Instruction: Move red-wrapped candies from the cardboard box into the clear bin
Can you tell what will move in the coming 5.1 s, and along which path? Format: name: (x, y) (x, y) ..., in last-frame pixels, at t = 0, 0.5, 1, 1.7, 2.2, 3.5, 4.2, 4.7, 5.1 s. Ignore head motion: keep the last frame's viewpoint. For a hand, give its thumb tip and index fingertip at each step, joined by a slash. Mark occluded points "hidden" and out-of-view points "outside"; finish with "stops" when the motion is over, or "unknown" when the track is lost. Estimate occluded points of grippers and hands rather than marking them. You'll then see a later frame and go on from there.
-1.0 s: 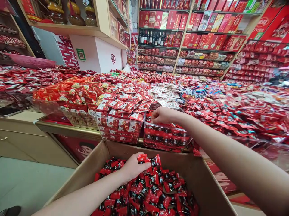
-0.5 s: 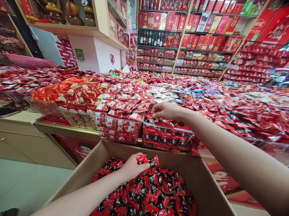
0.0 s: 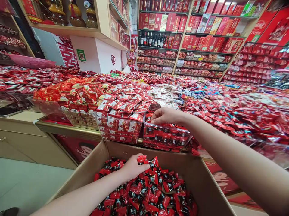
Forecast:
right hand: (153, 123)/(153, 124) (158, 121)/(159, 120) (163, 116)/(163, 117) (158, 125)/(159, 125) (168, 126)/(167, 125) (173, 127)/(173, 127) (173, 126)/(175, 126) (171, 128)/(172, 129) (173, 123)/(172, 122)

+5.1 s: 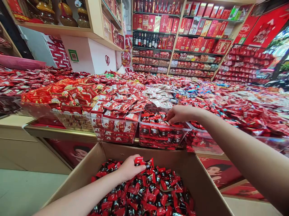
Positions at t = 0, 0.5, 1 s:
red and black wrapped candy: (167, 122) (168, 116) (176, 112)
right hand: (168, 121)/(167, 121) (172, 118)/(172, 118) (180, 112)/(179, 111)

